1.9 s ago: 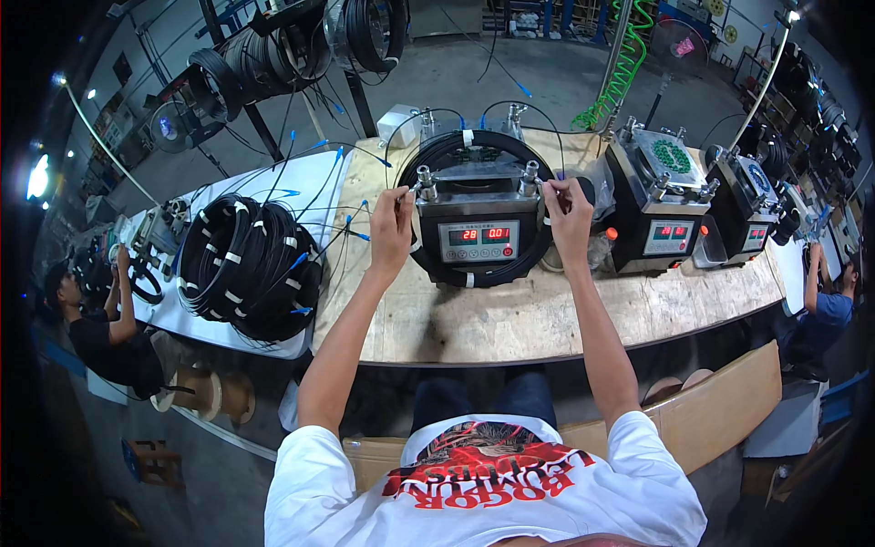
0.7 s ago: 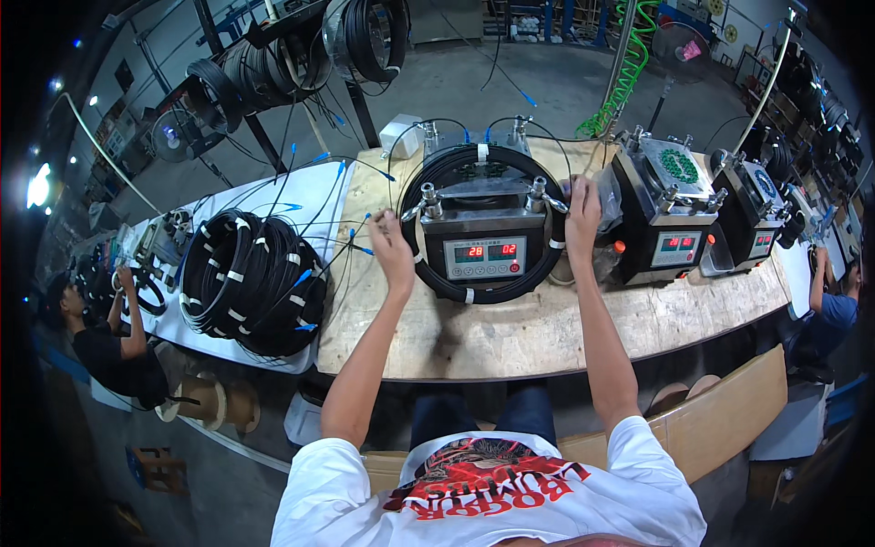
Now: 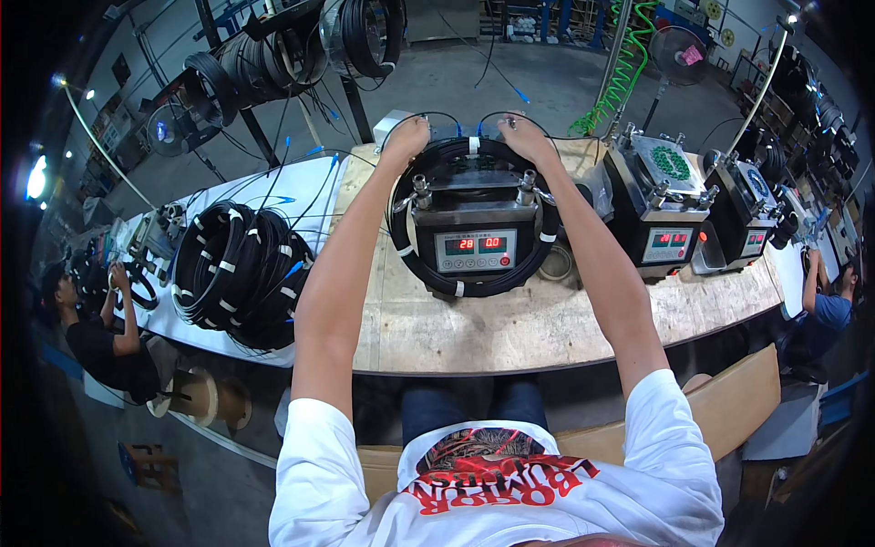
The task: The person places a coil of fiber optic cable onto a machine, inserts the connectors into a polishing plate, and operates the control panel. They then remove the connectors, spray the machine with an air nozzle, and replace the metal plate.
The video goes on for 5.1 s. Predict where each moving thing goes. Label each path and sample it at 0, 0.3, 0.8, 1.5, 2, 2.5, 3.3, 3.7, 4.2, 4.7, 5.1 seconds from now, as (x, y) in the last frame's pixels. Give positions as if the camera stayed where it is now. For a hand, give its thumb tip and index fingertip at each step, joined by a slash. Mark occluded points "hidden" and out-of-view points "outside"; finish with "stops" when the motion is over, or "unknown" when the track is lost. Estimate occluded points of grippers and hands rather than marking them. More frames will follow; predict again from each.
right hand: (499, 125)/(503, 117) (511, 125)/(516, 113) (517, 127)/(514, 110) (519, 119)/(511, 115) stops

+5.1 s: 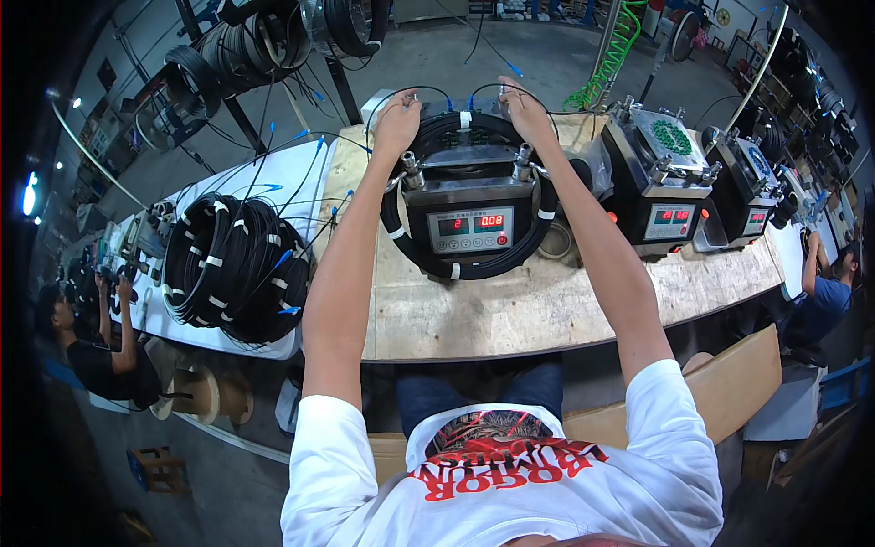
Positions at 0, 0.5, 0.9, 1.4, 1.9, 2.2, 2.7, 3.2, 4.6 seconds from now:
left hand: (416, 101)/(413, 98) (402, 99)/(414, 93) (388, 94)/(406, 93) (382, 97)/(400, 98) (419, 91)/(412, 82) (423, 98)/(409, 86) (400, 86)/(398, 93) (390, 82)/(408, 96) (390, 82)/(402, 92)
right hand: (510, 90)/(499, 92) (520, 88)/(510, 85) (529, 80)/(515, 87) (512, 76)/(509, 89) (507, 83)/(509, 78) (500, 91)/(506, 77) (509, 72)/(507, 78) (518, 74)/(509, 86) (519, 74)/(514, 83)

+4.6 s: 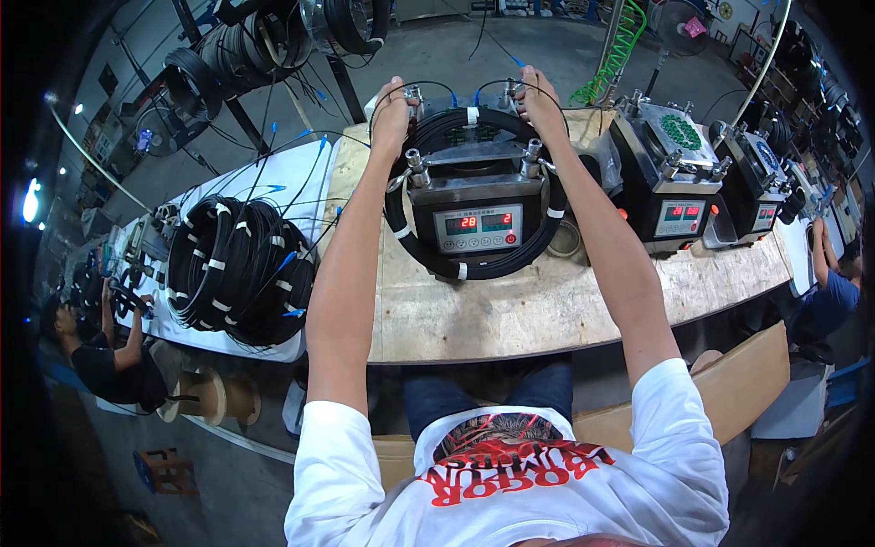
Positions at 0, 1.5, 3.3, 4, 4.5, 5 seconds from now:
left hand: (394, 78)/(405, 88) (402, 86)/(408, 82) (415, 93)/(413, 91) (414, 91)/(413, 93) (419, 95)/(417, 111) (418, 92)/(417, 109)
right hand: (525, 68)/(520, 77) (523, 69)/(518, 79) (513, 80)/(514, 78) stops

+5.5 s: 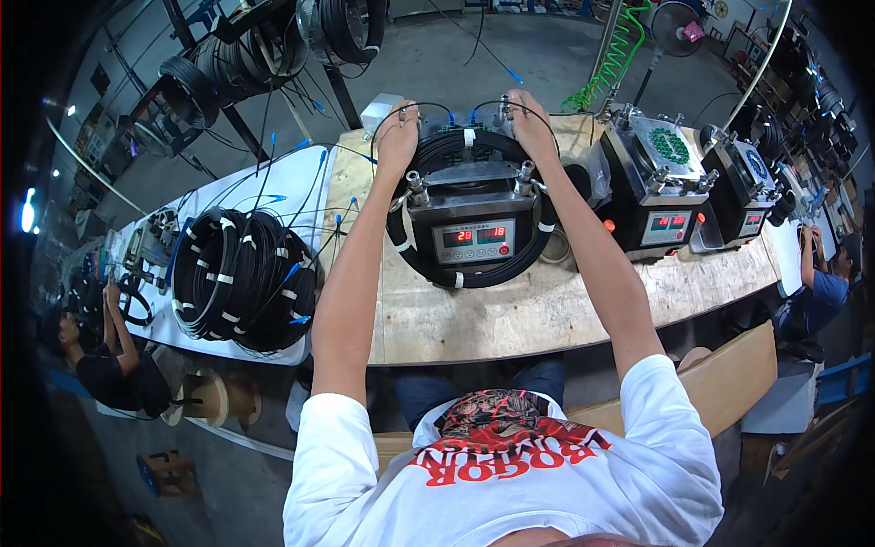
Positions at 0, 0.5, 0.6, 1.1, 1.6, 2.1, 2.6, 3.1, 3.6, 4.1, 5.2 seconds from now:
left hand: (412, 108)/(410, 106) (410, 104)/(412, 113) (411, 104)/(407, 106) (418, 106)/(411, 106) (408, 109)/(414, 121) (410, 110)/(406, 103) (407, 116)/(408, 105) (412, 112)/(414, 124) (410, 111)/(407, 106) (412, 111)/(412, 116) (413, 109)/(414, 124)

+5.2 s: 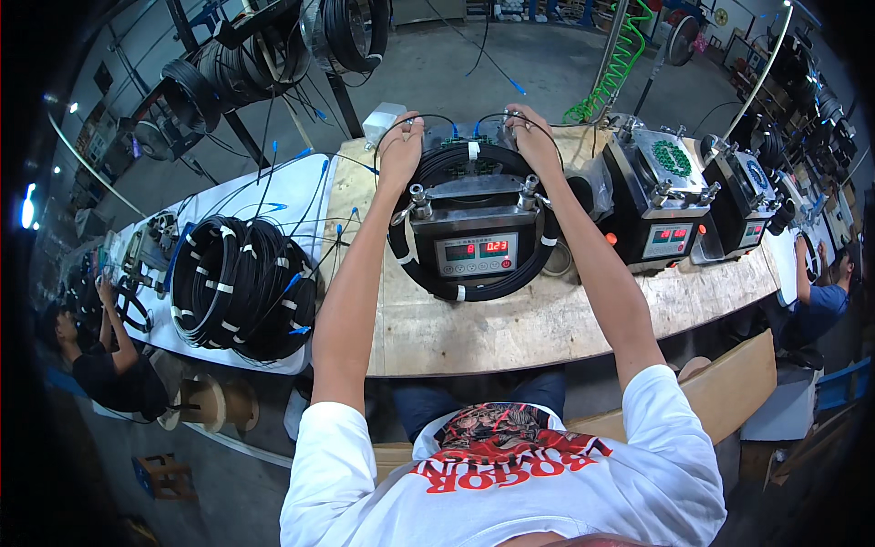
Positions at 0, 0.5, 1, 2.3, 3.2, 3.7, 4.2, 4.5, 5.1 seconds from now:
left hand: (417, 120)/(417, 134) (410, 114)/(408, 116) (412, 116)/(409, 116) (402, 110)/(402, 117) (399, 113)/(402, 117) (403, 112)/(407, 117) (401, 111)/(417, 121) (406, 113)/(418, 115) (409, 114)/(415, 122)

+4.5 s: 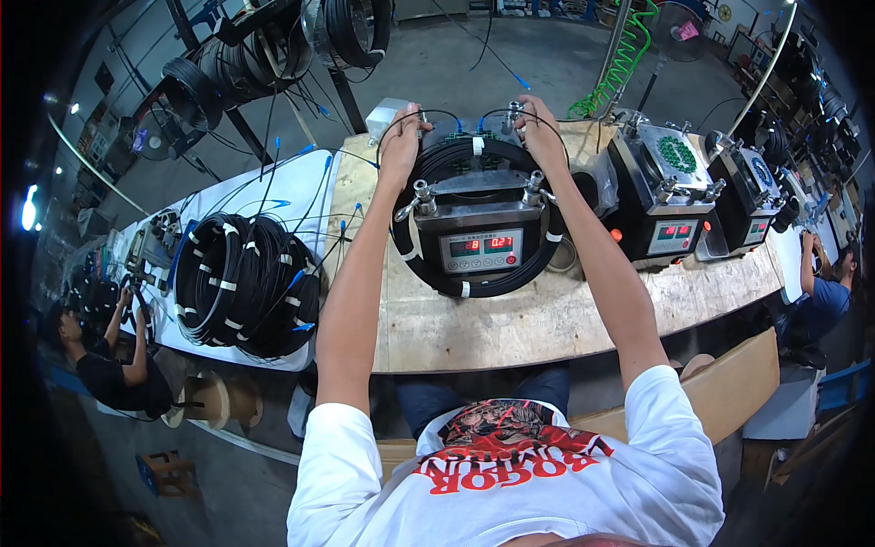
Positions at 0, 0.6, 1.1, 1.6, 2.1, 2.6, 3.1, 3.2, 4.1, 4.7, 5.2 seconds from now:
right hand: (527, 104)/(518, 100) (523, 116)/(519, 97) (525, 115)/(522, 96) (522, 115)/(529, 99) (530, 111)/(533, 91) (521, 112)/(523, 97) (520, 112)/(521, 98) (519, 113)/(521, 98) (519, 97)/(536, 109) (530, 94)/(524, 96) (495, 102)/(493, 100)

